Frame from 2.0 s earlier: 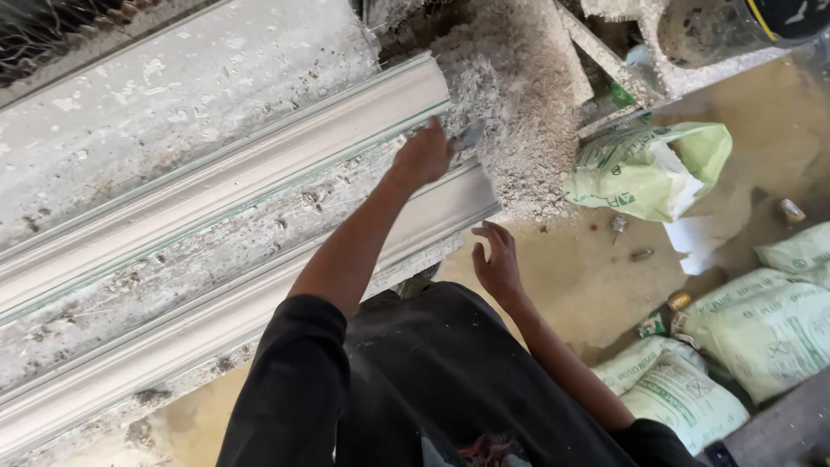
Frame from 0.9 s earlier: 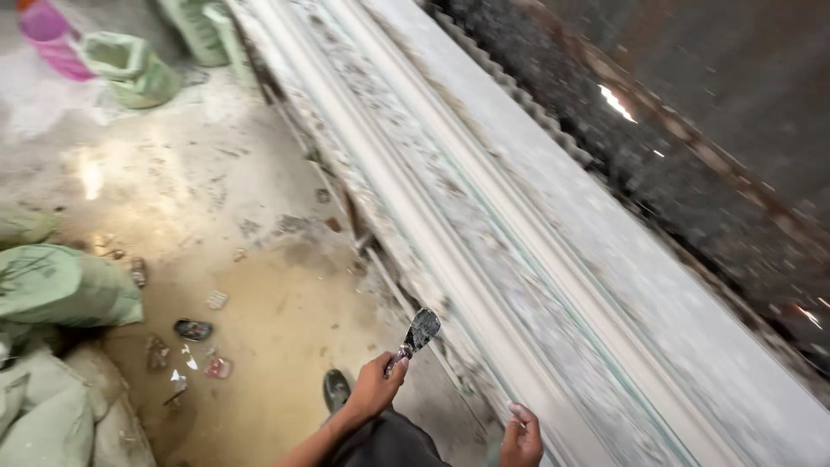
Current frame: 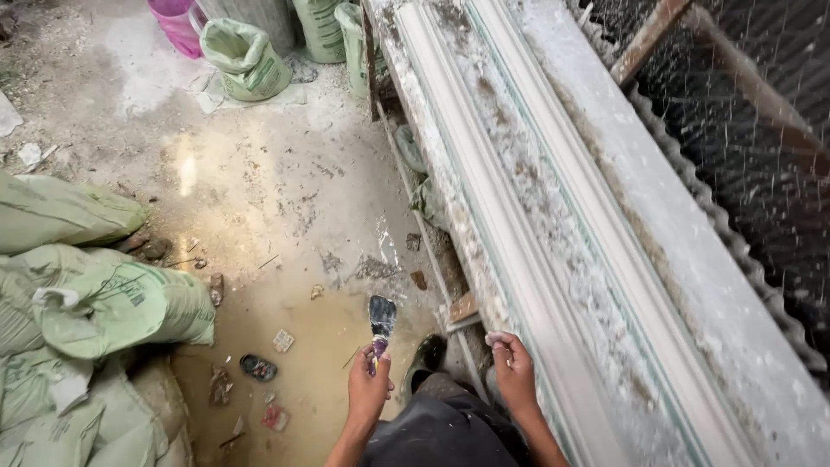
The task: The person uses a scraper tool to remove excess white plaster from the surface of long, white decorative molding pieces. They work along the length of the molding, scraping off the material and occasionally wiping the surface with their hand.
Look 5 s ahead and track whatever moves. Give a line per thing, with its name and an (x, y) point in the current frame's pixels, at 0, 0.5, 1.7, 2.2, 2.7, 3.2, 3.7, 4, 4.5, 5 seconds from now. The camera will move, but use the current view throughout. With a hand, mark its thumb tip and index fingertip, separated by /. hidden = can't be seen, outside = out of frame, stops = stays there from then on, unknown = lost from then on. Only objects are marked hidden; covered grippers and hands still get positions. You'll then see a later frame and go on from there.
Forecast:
metal scraper with purple and yellow handle: (380, 332) (402, 155) (412, 26) outside outside outside outside outside (404, 2) (418, 49)
left hand: (389, 355)/(381, 346) (405, 171)/(398, 150) (418, 52)/(414, 34) (407, 26)/(402, 9) (391, 16)/outside outside outside outside outside (396, 39)/(403, 47)
right hand: (496, 344)/(491, 337) (489, 183)/(483, 175) (431, 86)/(438, 65) (427, 70)/(436, 57) (426, 67)/(436, 56) (426, 66)/(435, 54) (428, 74)/(447, 69) (431, 122)/(448, 136) (426, 135)/(445, 152) (424, 140)/(443, 159)

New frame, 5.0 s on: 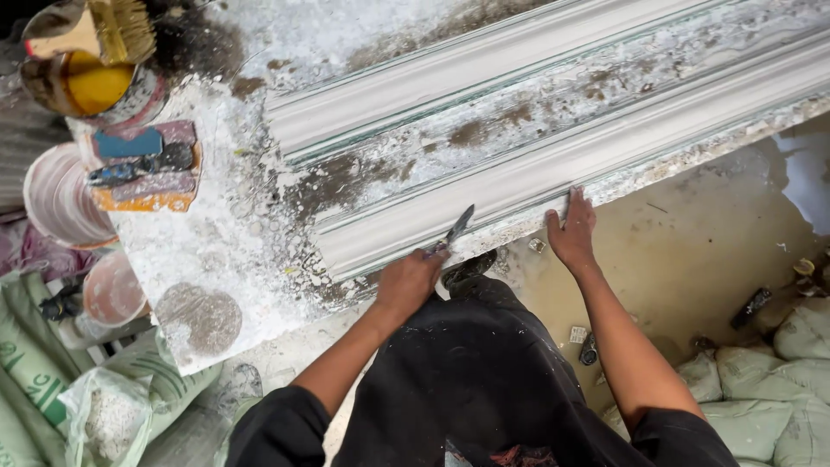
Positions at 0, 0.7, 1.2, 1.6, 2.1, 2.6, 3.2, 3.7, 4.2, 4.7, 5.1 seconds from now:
metal scraper with purple and yellow handle: (453, 232) (477, 218) (582, 175) (697, 122) outside outside outside outside outside outside outside
left hand: (443, 268)/(448, 255) (463, 257)/(469, 243) (569, 211)/(569, 200) (680, 149)/(677, 150) (820, 82)/(796, 93) outside outside outside outside outside outside
right hand: (549, 213)/(575, 187) (542, 214)/(574, 191) (561, 220)/(567, 204) (655, 206)/(666, 188) (792, 183)/(800, 170) outside outside outside outside outside outside

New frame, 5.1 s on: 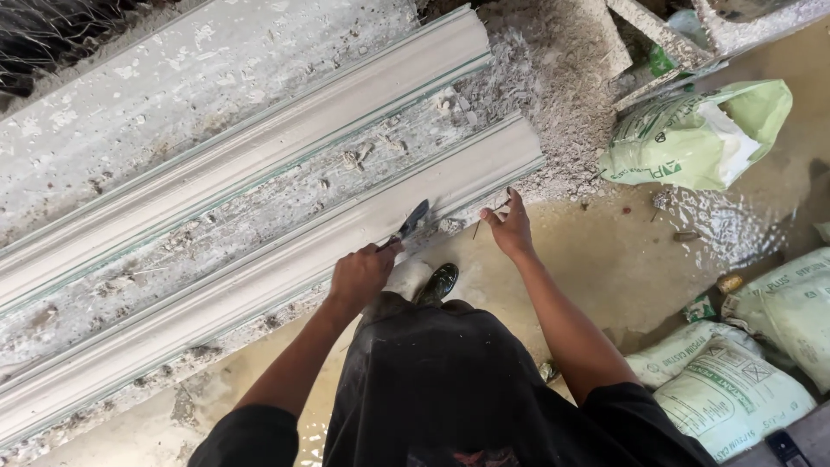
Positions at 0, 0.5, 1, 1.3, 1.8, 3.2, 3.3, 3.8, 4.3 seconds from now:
metal scraper with purple and yellow handle: (407, 226) (470, 193) (510, 100) (451, 123) (453, 111) (460, 227) (448, 235) (472, 220) (469, 101)
left hand: (392, 259)/(400, 245) (463, 220)/(468, 211) (500, 110)/(514, 90) (426, 136)/(436, 126) (456, 110)/(461, 114) (432, 255)/(446, 235) (419, 261)/(439, 239) (453, 243)/(462, 228) (466, 111)/(471, 94)
right hand: (480, 210)/(512, 187) (482, 215)/(508, 191) (476, 207)/(506, 195) (476, 209)/(509, 195) (475, 210)/(508, 195) (515, 254)/(524, 245) (515, 257)/(526, 248) (529, 272)/(538, 265) (539, 263)/(541, 255)

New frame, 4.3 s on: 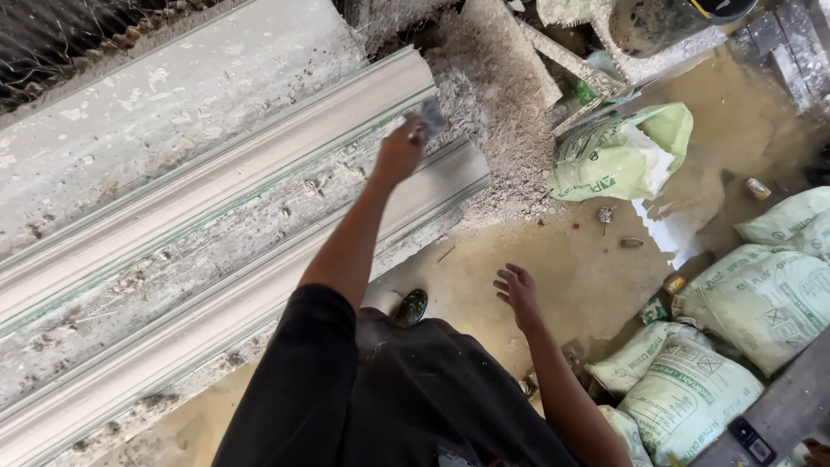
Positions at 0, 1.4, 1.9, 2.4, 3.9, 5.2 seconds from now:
metal scraper with purple and yellow handle: (425, 125) outside outside outside outside outside
left hand: (424, 134)/(427, 118) outside outside outside outside outside
right hand: (505, 272)/(506, 265) outside outside outside outside outside

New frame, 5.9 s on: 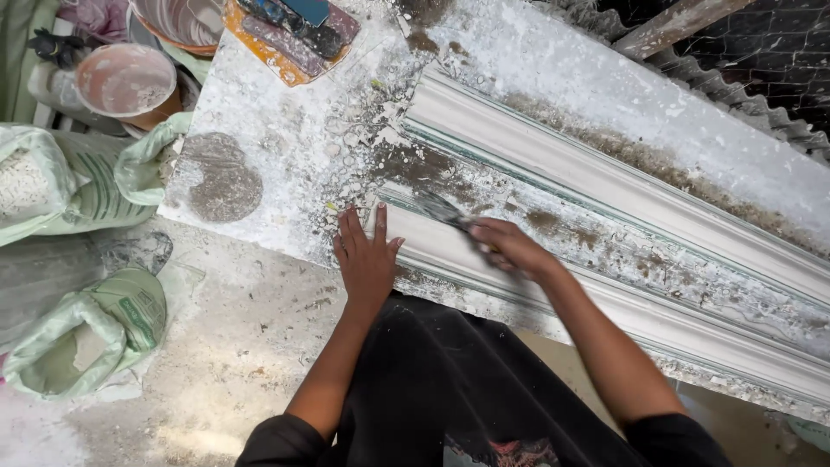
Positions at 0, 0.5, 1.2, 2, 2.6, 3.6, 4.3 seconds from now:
metal scraper with purple and yellow handle: (451, 217) (379, 198) (427, 204) (461, 227) (503, 246) (431, 211) (442, 190)
left hand: (398, 240)/(378, 207) (384, 222)/(379, 210) (409, 211)/(407, 199) (441, 227)/(439, 214) (483, 245)/(481, 236) (408, 208)/(413, 198) (418, 191)/(437, 185)
right hand: (475, 232)/(466, 226) (396, 253)/(401, 216) (572, 341)/(601, 340) (559, 319)/(604, 329) (549, 321)/(602, 330) stops

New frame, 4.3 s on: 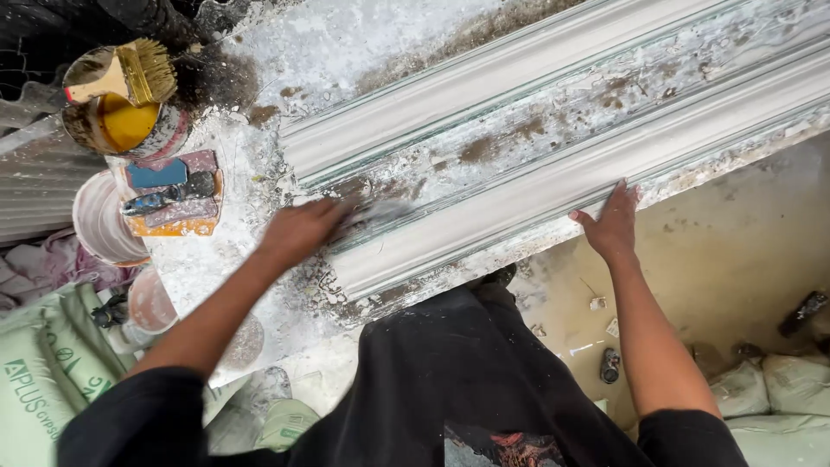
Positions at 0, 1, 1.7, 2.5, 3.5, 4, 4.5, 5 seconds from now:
metal scraper with purple and yellow handle: (358, 208) (415, 210) (455, 191) (535, 178) (544, 176) (535, 181) (553, 178) (563, 172)
left hand: (339, 227)/(352, 207) (396, 225)/(401, 212) (438, 204)/(443, 191) (511, 200)/(508, 202) (501, 209)/(537, 178) (482, 207)/(525, 185) (507, 200)/(543, 176) (515, 194)/(563, 175)
right hand: (569, 213)/(628, 180) (567, 215)/(628, 184) (565, 215)/(624, 185) (567, 213)/(625, 181) (666, 187)/(691, 155) (682, 166)/(749, 128) (682, 167)/(746, 134) (681, 168)/(746, 134)

